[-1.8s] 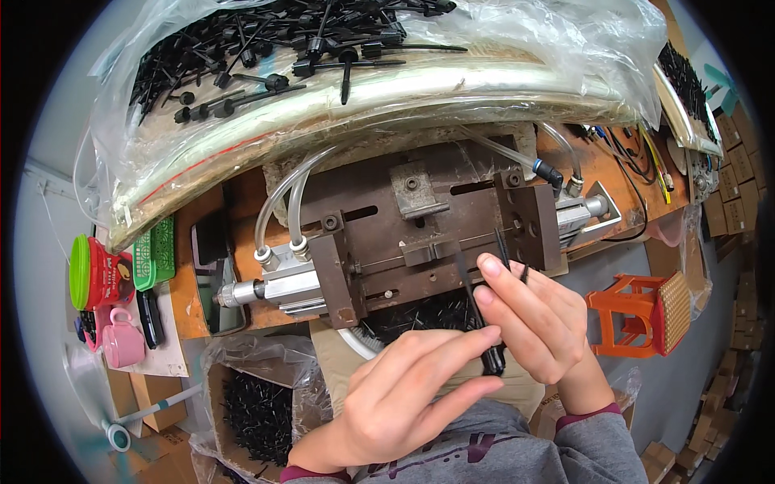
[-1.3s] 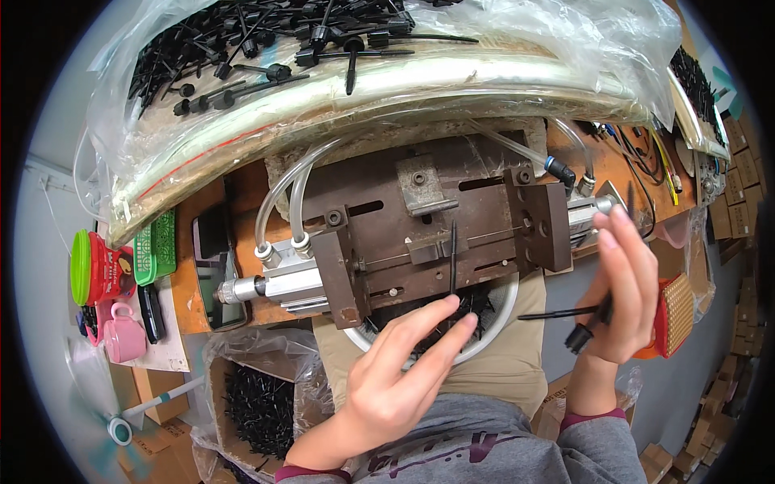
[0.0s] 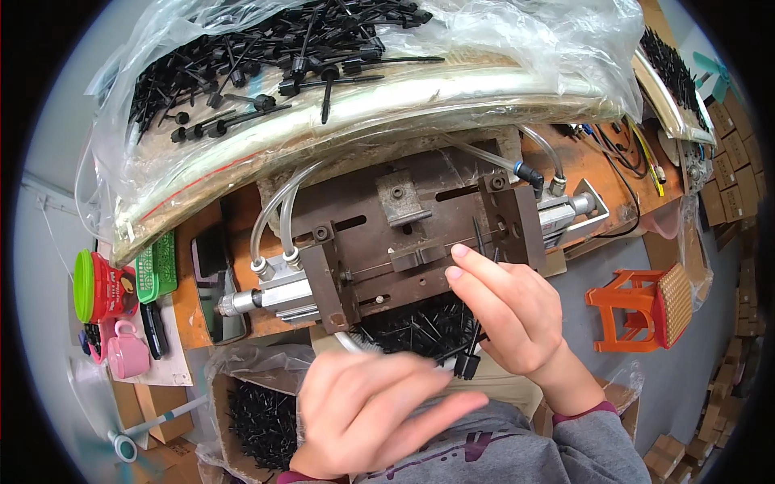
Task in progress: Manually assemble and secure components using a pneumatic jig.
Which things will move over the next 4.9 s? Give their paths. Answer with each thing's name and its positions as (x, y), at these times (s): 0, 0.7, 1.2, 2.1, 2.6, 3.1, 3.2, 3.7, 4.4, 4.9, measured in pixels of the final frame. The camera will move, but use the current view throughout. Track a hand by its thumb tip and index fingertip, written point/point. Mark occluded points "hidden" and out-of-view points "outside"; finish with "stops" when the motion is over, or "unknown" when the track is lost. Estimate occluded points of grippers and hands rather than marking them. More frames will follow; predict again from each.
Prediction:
bunch of black plastic stakes: (475, 327) (562, 316) (494, 331) hidden hidden hidden hidden hidden hidden hidden
black plastic stake: hidden (419, 247) (419, 264) hidden hidden hidden hidden hidden hidden hidden
black plastic stake: hidden hidden hidden (582, 287) (402, 267) (422, 242) (422, 241) (407, 274) hidden hidden
black plastic stake: hidden hidden hidden hidden hidden (322, 65) (347, 55) (444, 83) (516, 278) (466, 259)
left hand: (471, 395)/(446, 373) (437, 321)/(433, 303) (468, 361)/(460, 324) (433, 319)/(431, 296) (426, 335)/(416, 307) (438, 316)/(435, 297) (439, 315)/(435, 297) (408, 314)/(355, 227) (430, 337)/(433, 310) (430, 325)/(429, 297)
right hand: (462, 300)/(456, 270) (519, 289)/(524, 262) (478, 322)/(466, 286) (568, 299)/(523, 296) (397, 150)/(390, 127) (344, 65)/(333, 53) (353, 62)/(343, 46) (449, 89)/(423, 64) (482, 286)/(492, 231) (471, 318)/(477, 295)

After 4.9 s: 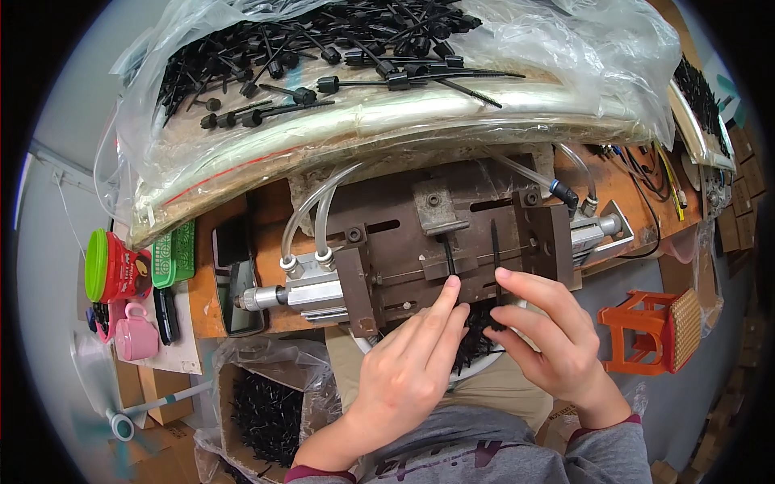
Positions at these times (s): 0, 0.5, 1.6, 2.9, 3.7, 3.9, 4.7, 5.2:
black plastic stake: (451, 260) (411, 331) (145, 302) hidden hidden hidden hidden hidden
black plastic stake: (498, 272) (447, 255) hidden hidden hidden hidden hidden hidden
bunch of black plastic stakes: hidden hidden hidden (438, 58) (499, 50) (545, 94) (495, 365) (474, 323)
black plastic stake: hidden hidden hidden hidden hidden hidden (397, 383) (425, 383)
left hand: (454, 335)/(457, 308) (425, 394)/(416, 365) (152, 282)/(135, 271) (247, 267)/(205, 254) (417, 315)/(412, 298) (458, 327)/(453, 300) (440, 429)/(414, 405) (449, 410)/(432, 392)
right hand: (496, 331)/(506, 310) (473, 330)/(470, 317) (85, 241)/(101, 223) (459, 75)/(445, 43) (507, 41)/(459, 15) (526, 90)/(481, 48) (464, 346)/(454, 326) (426, 314)/(435, 299)

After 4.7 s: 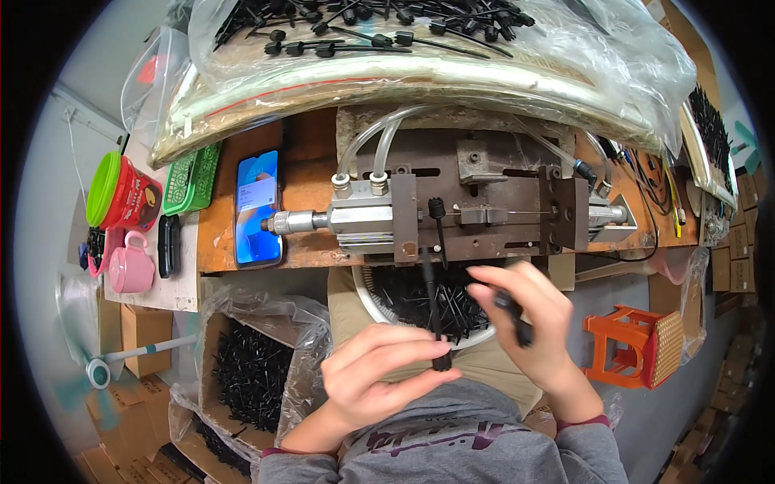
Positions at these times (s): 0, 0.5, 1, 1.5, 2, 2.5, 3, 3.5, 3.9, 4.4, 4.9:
bunch of black plastic stakes: (513, 317) (501, 272) (619, 304) (591, 287) (566, 290) (579, 291) (561, 294) hidden hidden hidden hidden
black plastic stake: (434, 312) (462, 312) (487, 218) (485, 204) (486, 238) hidden hidden hidden hidden hidden hidden
black plastic stake: hidden hidden hidden hidden hidden (485, 205) (483, 241) hidden hidden hidden hidden
black plastic stake: hidden hidden hidden hidden hidden hidden (496, 239) (485, 206) (489, 240) hidden hidden
black plastic stake: hidden hidden hidden hidden hidden hidden hidden (567, 279) (502, 243) (482, 208) hidden
black plastic stake: hidden hidden hidden hidden hidden hidden hidden (608, 304) (597, 262) (615, 265) (493, 230)
left hand: (458, 376)/(440, 344) (468, 357)/(461, 329) (493, 291)/(489, 268) (489, 279)/(486, 257) (514, 323)/(518, 286) (484, 281)/(485, 259) (495, 305)/(498, 274) (486, 284)/(490, 259) (488, 313)/(497, 286) (481, 280)/(483, 258) (403, 35)/(414, 15)
right hand: (484, 298)/(482, 272) (456, 258)/(468, 244) (566, 299)/(594, 280) (567, 273)/(584, 253) (548, 257)/(556, 237) (551, 274)/(564, 259) (534, 273)/(553, 250) (558, 284)/(567, 269) (577, 273)/(560, 238) (660, 299)/(598, 245) (488, 292)/(499, 273)

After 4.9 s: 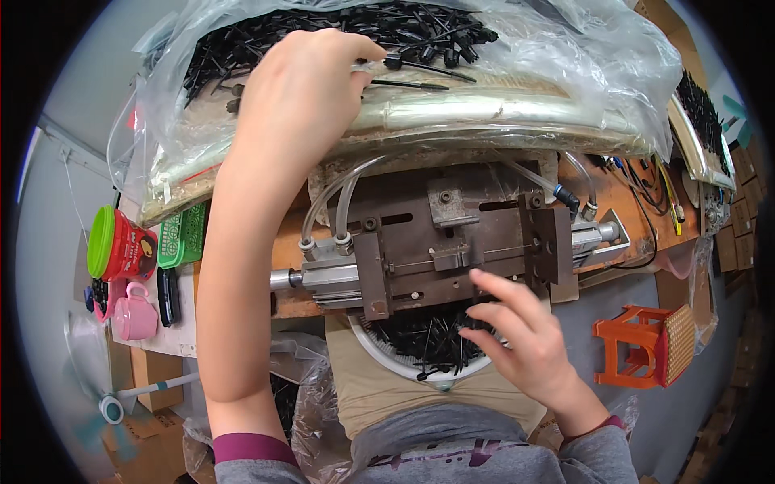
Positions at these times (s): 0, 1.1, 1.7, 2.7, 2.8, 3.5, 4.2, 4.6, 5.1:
bunch of black plastic stakes: hidden (387, 25) outside (554, 205) (555, 208) (538, 262) hidden hidden hidden
black plastic stake: hidden hidden hidden hidden hidden hidden (459, 246) (463, 266) hidden
black plastic stake: hidden hidden hidden hidden hidden hidden (569, 260) (495, 262) (460, 247)
bunch of black plastic stakes: hidden hidden hidden hidden hidden hidden hidden (316, 102) (319, 84)
left hand: (360, 78)/(369, 54) (460, 335)/(460, 314) (464, 320)/(465, 301) (461, 341)/(466, 315) (459, 337)/(465, 312) (488, 344)/(501, 316) (466, 320)/(465, 298) (384, 214)/(393, 182) (284, 94)/(304, 70)
right hand: (472, 330)/(481, 313) (391, 54)/(388, 20) (429, 12)/(446, 6) (546, 192)/(524, 190) (548, 192)/(526, 192) (512, 268)/(509, 250) (597, 273)/(558, 238) (497, 324)/(506, 304) (479, 318)/(479, 311)

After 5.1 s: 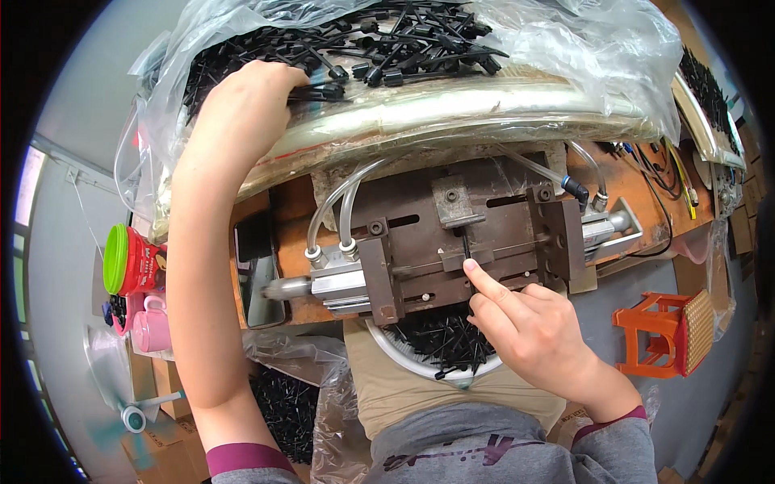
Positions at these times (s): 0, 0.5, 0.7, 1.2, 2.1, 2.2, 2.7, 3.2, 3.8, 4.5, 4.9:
black plastic stake: (466, 246) (465, 247) (469, 261) hidden hidden hidden hidden hidden hidden hidden hidden
bunch of black plastic stakes: (309, 92) (286, 49) (275, 8) (483, 340) (418, 346) (433, 343) (339, 353) (389, 331) hidden hidden hidden
black plastic stake: hidden hidden hidden (528, 302) (467, 262) (467, 262) hidden hidden hidden hidden hidden
black plastic stake: hidden hidden hidden hidden hidden hidden (465, 248) (465, 264) hidden hidden hidden
black plastic stake: hidden hidden hidden hidden hidden hidden hidden hidden (356, 331) (453, 277) (465, 241)
left hand: (275, 106)/(293, 79) (276, 69)/(280, 50) (266, 41)/(271, 19) (438, 293)/(463, 267) (434, 343)/(454, 330) (458, 346)/(475, 329) (373, 348)/(391, 317) (392, 318)/(434, 310) (427, 349)/(397, 265) (472, 340)/(463, 317) (481, 317)/(477, 300)
right hand: (490, 318)/(488, 310) (482, 322)/(487, 308) (478, 333)/(485, 303) (526, 361)/(529, 304) (477, 369)/(467, 339) (476, 385)/(466, 364) (477, 322)/(479, 303) (475, 394)/(458, 371) (477, 324)/(479, 308) (471, 51)/(471, 15) (445, 59)/(436, 28)

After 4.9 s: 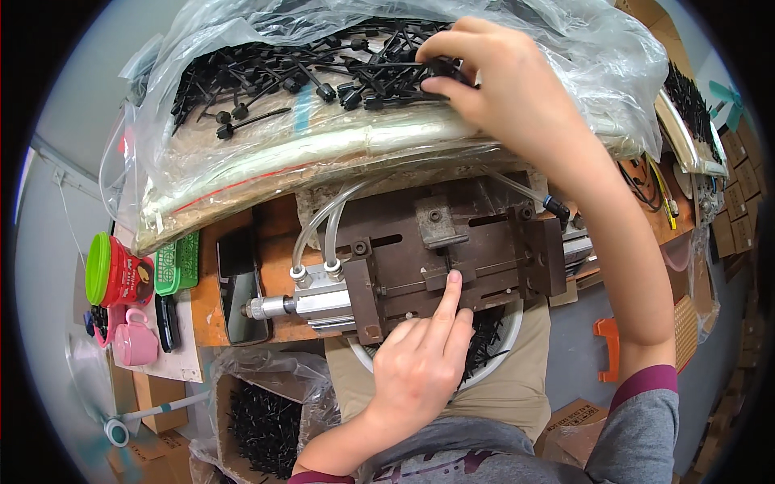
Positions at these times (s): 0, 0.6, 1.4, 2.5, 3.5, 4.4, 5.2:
bunch of black plastic stakes: (441, 70) (515, 29) (525, 101) (549, 257) (569, 282) (545, 297) (530, 321)
left hand: (464, 334)/(460, 317) (468, 347)/(464, 326) (434, 276)/(403, 191) (462, 345)/(463, 325) (460, 336)/(458, 317) (465, 357)/(473, 327) (491, 392)/(492, 355)
right hand: (434, 80)/(426, 48) (528, 6)/(515, 0) (527, 73)/(498, 55) (544, 257)/(541, 236) (547, 286)/(570, 259) (519, 313)/(543, 266) (524, 330)/(507, 270)

